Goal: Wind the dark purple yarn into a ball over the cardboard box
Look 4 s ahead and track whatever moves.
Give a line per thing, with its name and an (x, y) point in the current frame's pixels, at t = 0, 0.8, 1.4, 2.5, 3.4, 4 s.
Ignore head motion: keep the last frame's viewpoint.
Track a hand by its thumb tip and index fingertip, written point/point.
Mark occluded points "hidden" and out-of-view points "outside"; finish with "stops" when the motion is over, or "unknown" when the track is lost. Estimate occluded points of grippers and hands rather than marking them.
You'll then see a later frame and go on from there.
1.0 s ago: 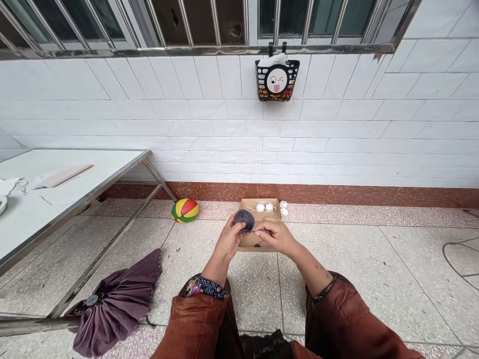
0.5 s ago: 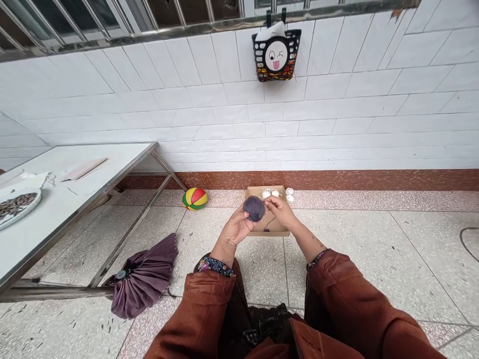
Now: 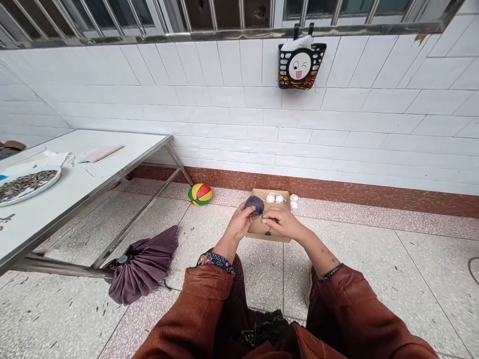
dark purple yarn ball: (254, 205) (266, 207) (267, 216) (268, 225) (263, 216) (270, 221)
left hand: (257, 208)/(255, 202) (267, 214)/(266, 200) (270, 228)/(269, 206) (269, 237)/(269, 207) (272, 224)/(266, 211) (272, 227)/(274, 205)
right hand: (262, 221)/(261, 224) (278, 209)/(277, 213) (273, 217)/(271, 220) (272, 215)/(272, 218) (269, 222)/(269, 225) (273, 208)/(273, 212)

